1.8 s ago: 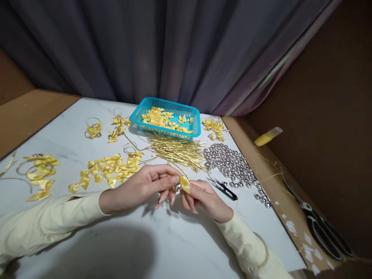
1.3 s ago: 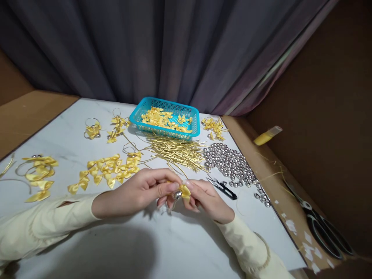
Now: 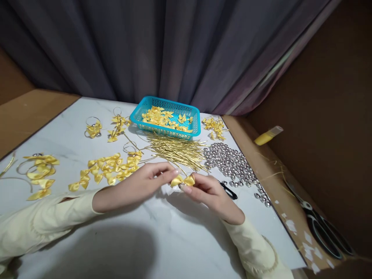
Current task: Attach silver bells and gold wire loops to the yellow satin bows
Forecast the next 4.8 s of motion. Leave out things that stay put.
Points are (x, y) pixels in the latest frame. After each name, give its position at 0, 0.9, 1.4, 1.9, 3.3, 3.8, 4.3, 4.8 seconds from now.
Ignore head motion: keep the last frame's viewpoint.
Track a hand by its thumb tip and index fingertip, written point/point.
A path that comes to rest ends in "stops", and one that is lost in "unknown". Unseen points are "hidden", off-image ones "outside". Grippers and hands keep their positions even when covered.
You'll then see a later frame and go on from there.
yellow satin bow with silver bell: (183, 182) (180, 183) (180, 189) (183, 188) (186, 176) (183, 184) (182, 190) (186, 189)
left hand: (180, 171)/(176, 184) (185, 185)/(173, 193) (185, 193)/(176, 200) (184, 192)/(179, 198) (182, 177)/(182, 187) (182, 184)/(181, 190) (178, 183)/(178, 195) (181, 190)/(181, 198)
right hand: (183, 187)/(192, 197) (184, 181)/(192, 200) (180, 183)/(190, 198) (183, 180)/(191, 196) (185, 185)/(188, 183) (181, 193)/(182, 188) (181, 199)/(183, 196) (182, 202)/(179, 196)

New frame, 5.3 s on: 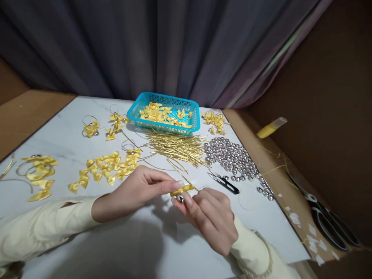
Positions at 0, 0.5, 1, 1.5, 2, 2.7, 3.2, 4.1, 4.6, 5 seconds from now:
yellow satin bow with silver bell: (182, 191) (182, 187) (180, 186) (180, 184) (178, 186) (178, 190) (180, 188) (179, 199) (185, 189) (184, 185)
left hand: (181, 185)/(182, 199) (178, 183)/(180, 192) (182, 192)/(181, 197) (177, 181)/(176, 190) (177, 180)/(176, 187) (176, 184)/(175, 193) (177, 180)/(177, 184) (181, 189)/(179, 188) (182, 184)/(179, 186) (182, 180)/(172, 198)
right hand: (182, 198)/(181, 202) (183, 198)/(182, 194) (181, 197)/(179, 193) (183, 198)/(182, 192) (180, 197)/(178, 186) (182, 195)/(187, 207) (189, 189)/(185, 203) (174, 213)/(188, 212) (178, 200)/(185, 203) (184, 184)/(194, 200)

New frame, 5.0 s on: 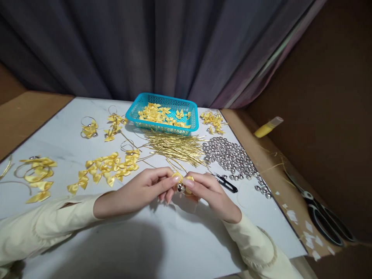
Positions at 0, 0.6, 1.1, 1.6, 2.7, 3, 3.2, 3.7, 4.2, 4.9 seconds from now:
yellow satin bow with silver bell: (183, 184) (182, 183) (185, 170) (178, 173) (171, 168) (173, 172) (174, 173) (174, 171) (174, 174) (174, 175)
left hand: (180, 179)/(171, 196) (179, 177)/(171, 196) (171, 181)/(181, 165) (179, 178)/(180, 183) (169, 164)/(167, 178) (171, 168)/(169, 183) (171, 169)/(170, 182) (171, 168)/(171, 179) (170, 171)/(169, 180) (170, 171)/(171, 181)
right hand: (183, 182)/(193, 198) (186, 177)/(192, 196) (189, 173)/(197, 192) (177, 188)/(175, 188) (181, 183)/(190, 193) (182, 177)/(191, 189) (189, 170)/(192, 179) (211, 153)/(212, 159) (169, 183)/(179, 182) (181, 174)/(187, 186)

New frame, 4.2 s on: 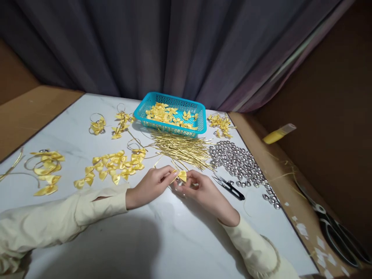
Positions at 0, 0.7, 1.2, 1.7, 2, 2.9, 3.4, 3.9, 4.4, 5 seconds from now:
yellow satin bow with silver bell: (181, 177) (181, 178) (181, 177) (181, 177) (180, 176) (180, 175) (174, 177) hidden hidden hidden
gold wire for loop: hidden hidden hidden hidden hidden hidden (190, 184) (183, 180) (182, 175) (183, 172)
left hand: (177, 174)/(175, 183) (177, 174)/(177, 184) (177, 174)/(176, 182) (178, 174)/(178, 183) (176, 173)/(176, 183) (176, 172)/(175, 181) (174, 173)/(175, 173) (183, 173)/(178, 188) (181, 173)/(181, 174) (178, 167)/(179, 168)
right hand: (176, 186)/(185, 186) (188, 178)/(194, 191) (186, 178)/(191, 193) (190, 174)/(193, 183) (186, 180)/(192, 191) (190, 178)/(189, 179) (191, 172)/(190, 175) (189, 196)/(197, 201) (203, 172)/(206, 179) (190, 179)/(184, 171)

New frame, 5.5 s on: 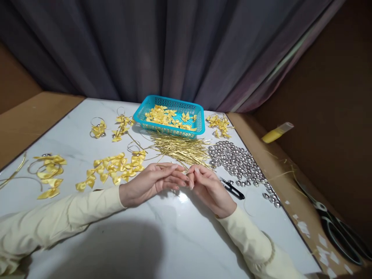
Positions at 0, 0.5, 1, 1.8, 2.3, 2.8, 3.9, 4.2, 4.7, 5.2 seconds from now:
gold wire for loop: (185, 172) (185, 163) (180, 199) (183, 188) (184, 207) (185, 214) (182, 218) (181, 223) (182, 208) (180, 193)
left hand: (178, 168)/(184, 170) (177, 167)/(182, 164) (184, 199)/(194, 184) (180, 187)/(174, 197) (180, 208)/(173, 209) (181, 213)/(179, 220) (180, 219)/(178, 227) (181, 223)/(178, 230) (181, 207)/(179, 216) (181, 183)/(180, 190)
right hand: (195, 170)/(189, 173) (199, 166)/(194, 166) (196, 172)/(191, 170) (190, 189)/(189, 189) (192, 210)/(190, 211) (190, 217)/(187, 215) (184, 225)/(184, 227) (183, 227)/(180, 230) (182, 211)/(183, 209) (187, 187)/(180, 186)

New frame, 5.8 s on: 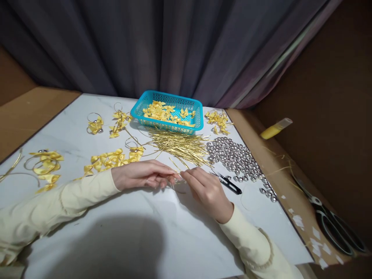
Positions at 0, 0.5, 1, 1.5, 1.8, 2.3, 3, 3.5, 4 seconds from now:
yellow satin bow with silver bell: (171, 173) (171, 174) (174, 182) (180, 180) (182, 181) (183, 186) (184, 185) stops
gold wire for loop: (178, 186) (178, 182) (180, 184) (186, 189) (187, 189) (187, 195) (184, 194) stops
left hand: (178, 173)/(176, 181) (168, 168)/(166, 169) (175, 178)/(171, 178) (179, 177)/(177, 179) (184, 175)/(180, 179) (183, 184)/(176, 195) (181, 188)/(172, 199) (184, 185)/(178, 198) (185, 186)/(178, 196)
right hand: (189, 178)/(180, 176) (190, 175)/(181, 179) (191, 176)/(180, 179) (186, 183)/(184, 185) (187, 183)/(184, 187) (189, 186)/(184, 192) (190, 188)/(185, 194) (191, 186)/(188, 192) (191, 185)/(188, 190)

